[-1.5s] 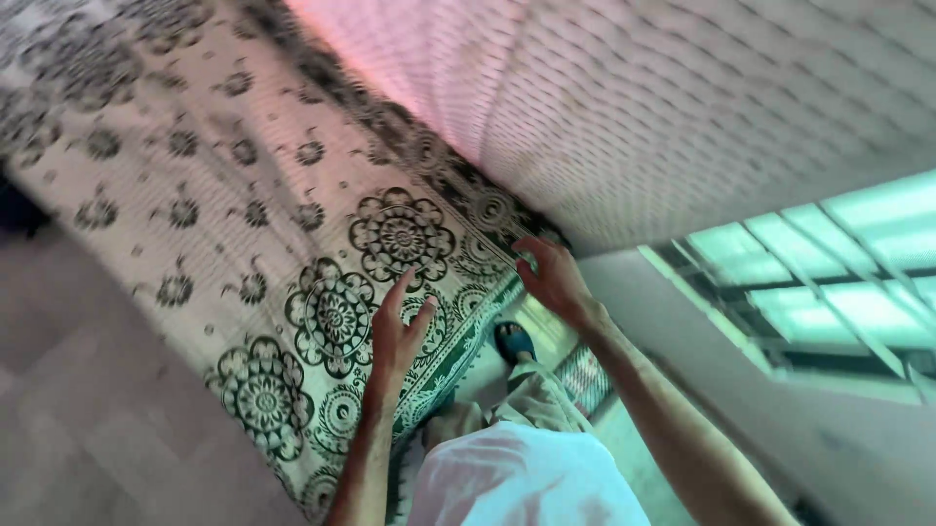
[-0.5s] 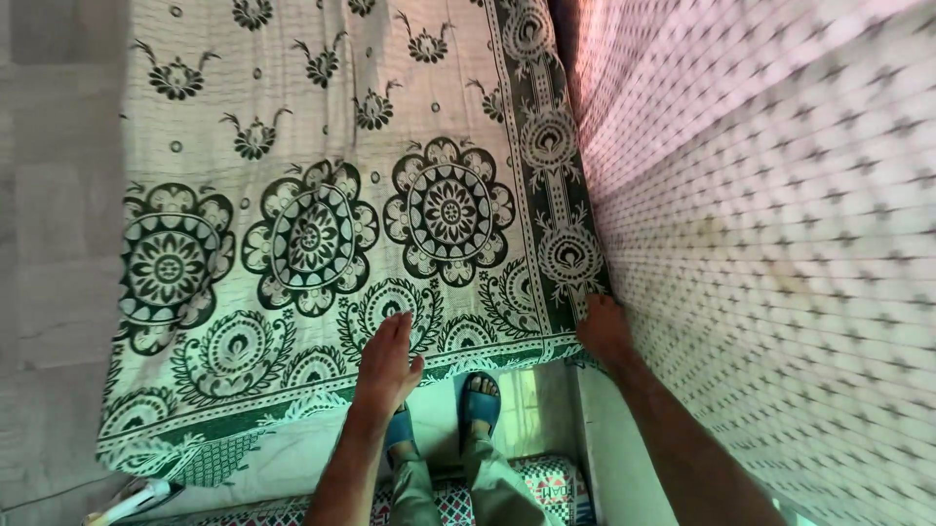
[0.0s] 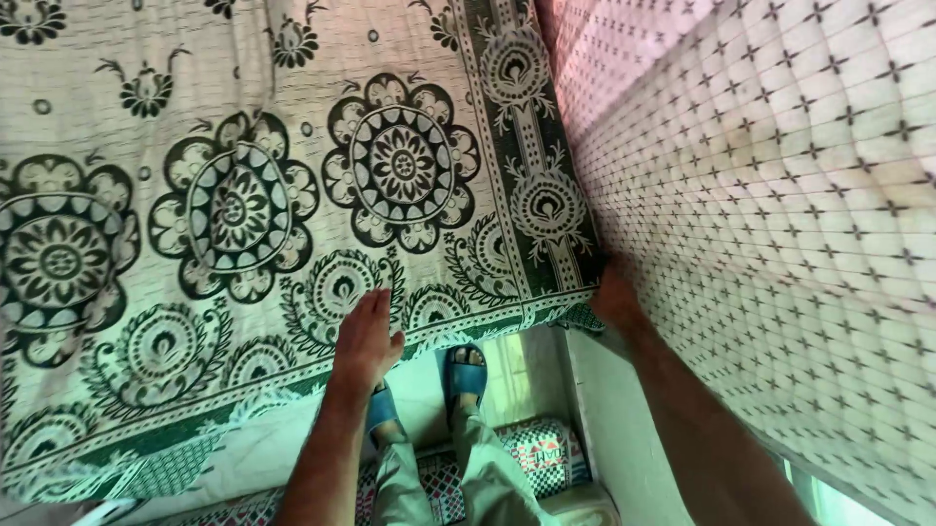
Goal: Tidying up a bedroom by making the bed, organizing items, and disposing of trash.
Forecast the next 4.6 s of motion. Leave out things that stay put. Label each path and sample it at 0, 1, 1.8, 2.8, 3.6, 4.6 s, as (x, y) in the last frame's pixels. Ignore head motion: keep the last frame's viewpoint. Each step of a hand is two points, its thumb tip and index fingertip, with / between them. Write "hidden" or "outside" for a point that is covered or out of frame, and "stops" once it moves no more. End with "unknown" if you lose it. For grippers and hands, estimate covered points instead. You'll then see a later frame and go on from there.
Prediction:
green and cream patterned bedsheet: (285, 197) (293, 141) (270, 163) (155, 209) (91, 236) (62, 256)
left hand: (401, 332)/(383, 289) (392, 309)/(383, 270) (372, 302)/(378, 298) (218, 356)/(224, 339) (214, 386)/(208, 384) (68, 473)/(63, 467)
right hand: (595, 295)/(609, 262) (578, 278)/(587, 264) (493, 279)/(476, 266) (351, 314)/(344, 303) (297, 376)/(302, 372) (197, 368)/(194, 351)

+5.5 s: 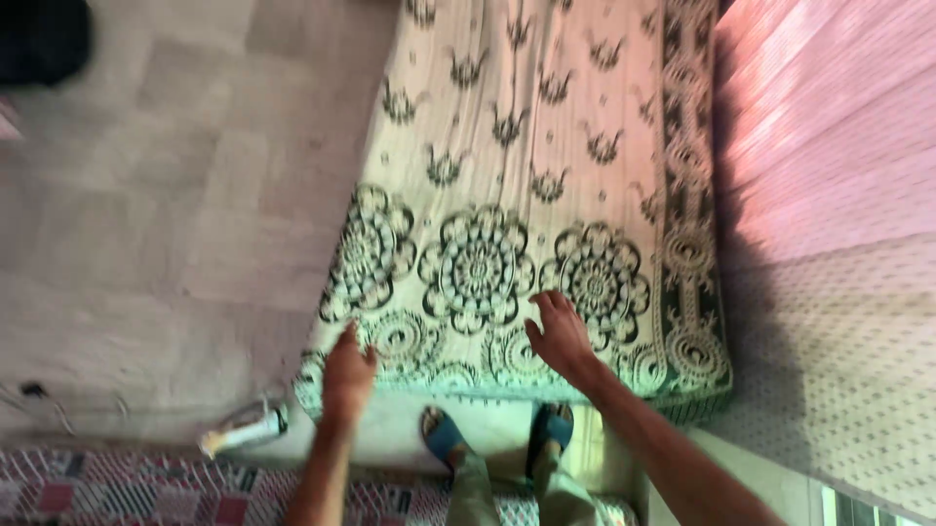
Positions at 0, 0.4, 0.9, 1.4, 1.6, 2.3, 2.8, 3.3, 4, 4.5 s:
green and cream patterned bedsheet: (526, 183) (526, 183) (526, 183) (526, 183) (526, 183) (503, 252) (506, 242) (564, 113) stops
left hand: (369, 347)/(350, 322) (495, 356)/(473, 300) (447, 422)/(420, 367) (301, 413)/(293, 373) (277, 410)/(276, 374) (321, 346)/(321, 341) (315, 359)/(303, 360) (300, 357)/(297, 335) (331, 334)/(341, 312) (221, 282)/(218, 219)
right hand: (529, 322)/(532, 300) (656, 342)/(669, 305) (634, 399)/(637, 355) (426, 366)/(429, 336) (378, 374)/(387, 355) (388, 366)/(385, 352) (387, 372)/(377, 369) (394, 397)/(398, 385) (433, 392)/(440, 377) (435, 286)/(471, 246)

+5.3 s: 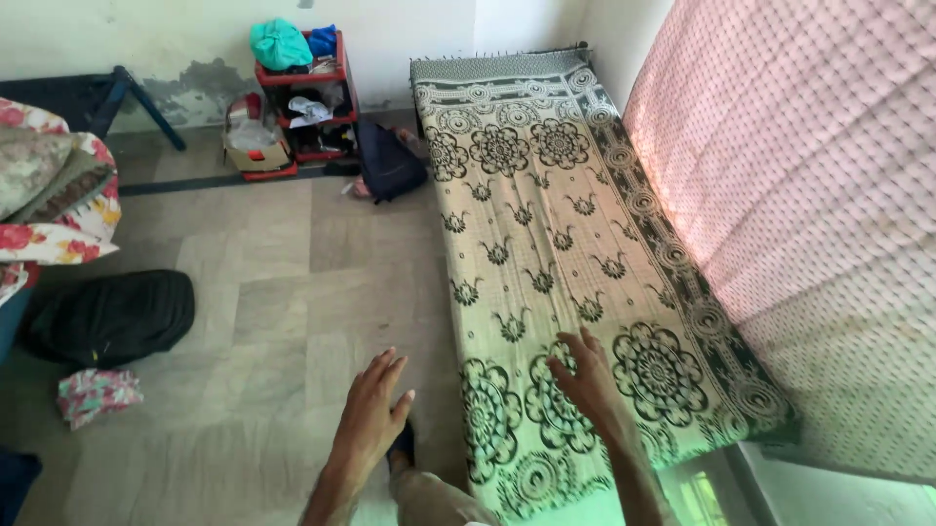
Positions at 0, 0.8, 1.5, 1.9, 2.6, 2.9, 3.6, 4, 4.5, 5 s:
green and cream patterned bedsheet: (556, 241) (556, 241) (556, 241) (556, 241) (556, 241) (556, 241) (553, 118) (553, 136) (551, 119) (548, 146)
left hand: (410, 393)/(399, 357) (354, 186)/(353, 165) (377, 73)/(385, 62) (441, 29)/(448, 23) (505, 7)/(511, 7) (538, 33)/(544, 34) (581, 51)/(585, 45) (585, 57)/(587, 55) (577, 52)/(586, 46) (549, 57)/(574, 55)
right hand: (550, 359)/(559, 334) (426, 156)/(439, 145) (428, 58)/(443, 59) (492, 37)/(505, 37) (530, 44)/(538, 48) (542, 76)/(549, 79) (534, 98)/(555, 100) (555, 91)/(556, 98) (585, 84)/(595, 80) (603, 80)/(606, 82)

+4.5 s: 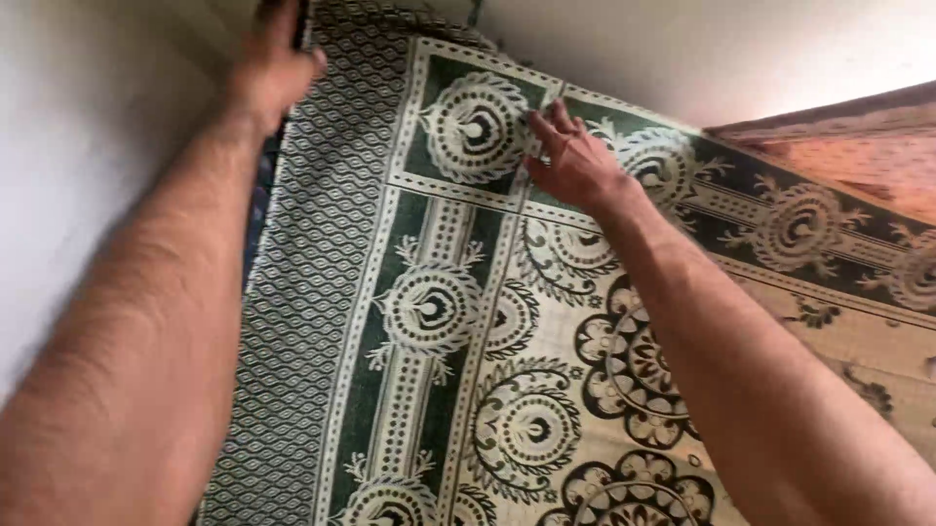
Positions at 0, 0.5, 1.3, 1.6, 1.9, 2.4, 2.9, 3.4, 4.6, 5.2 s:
green and cream patterned bedsheet: (570, 321) (570, 313) (582, 311) (592, 310) (587, 310) (572, 303) (586, 278) stops
left hand: (323, 53)/outside (297, 178)/(331, 75) (276, 159)/(331, 73) (286, 144)/(331, 75) (291, 151)/(322, 52) (317, 184)/(284, 42) (290, 155)/(289, 84) (330, 327)/(313, 272) unknown
right hand: (529, 158)/(533, 108) (529, 66)/(526, 52) (510, 69)/(514, 73) (579, 97)/(588, 108) (428, 46)/(429, 38) (354, 23)/(398, 11) (420, 326)/(442, 266) (468, 374)/(495, 316) outside outside

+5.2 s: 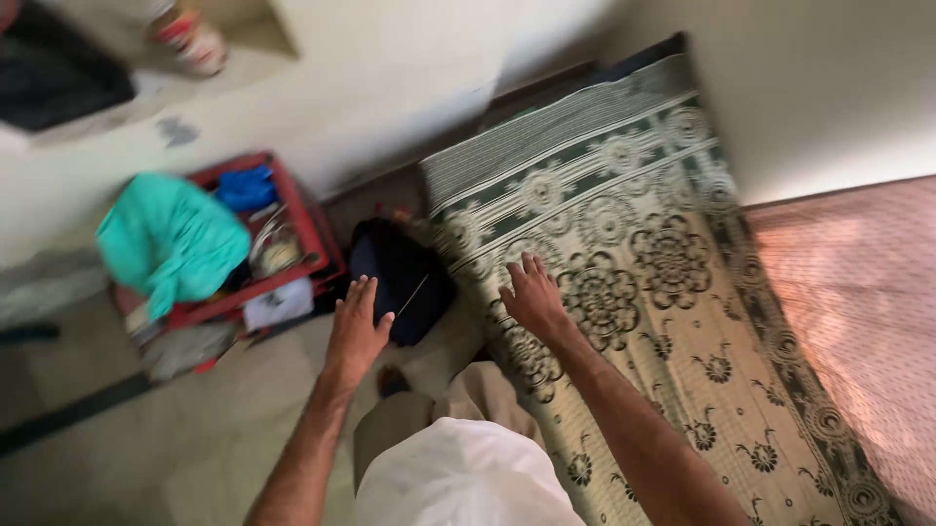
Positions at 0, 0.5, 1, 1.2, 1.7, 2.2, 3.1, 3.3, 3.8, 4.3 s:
navy blue backpack: (402, 281) (402, 281) (402, 281) (402, 281) (398, 260) (387, 244) (426, 287) (478, 261) (576, 262) (556, 269)
left hand: (390, 316)/(371, 279) (317, 348)/(303, 322) (373, 280)/(362, 266) (375, 264)/(363, 253) (378, 257)/(354, 238) (407, 271)/(399, 263) (453, 352)/(460, 333) (498, 324)/(513, 306) (532, 346)/(542, 338) (495, 343)/(505, 347)
right hand: (503, 291)/(510, 263) (406, 319)/(413, 298) (413, 252)/(419, 244) (416, 247)/(421, 242) (441, 270)/(451, 273) (441, 261)/(441, 264) (529, 293)/(525, 276) (589, 297)/(592, 273) (605, 333)/(616, 324) (601, 322)/(610, 319)

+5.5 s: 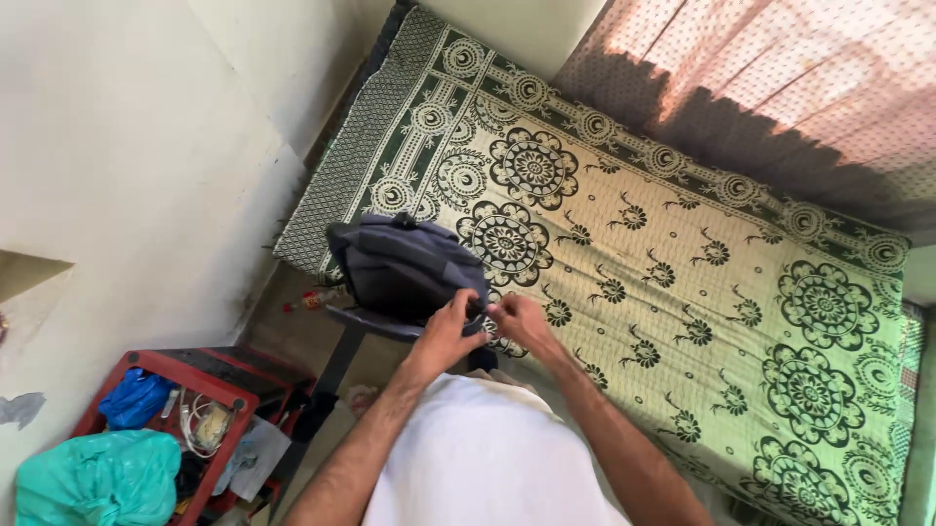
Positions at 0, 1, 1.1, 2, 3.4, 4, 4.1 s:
navy blue backpack: (409, 278) (416, 281) (415, 283) (422, 289) (475, 296) (482, 307) (483, 303)
left hand: (490, 338)/(477, 298) (463, 309)/(454, 311) (460, 310)/(453, 311) (468, 312)/(458, 313) (410, 317)/(404, 323) (398, 331)/(392, 339) (396, 326)/(386, 326)
right hand: (491, 306)/(496, 317) (479, 327)/(482, 315) (480, 329)/(484, 317) (485, 325)/(489, 313) (486, 326)/(493, 316) (513, 348)/(516, 339) (508, 348)/(511, 339)

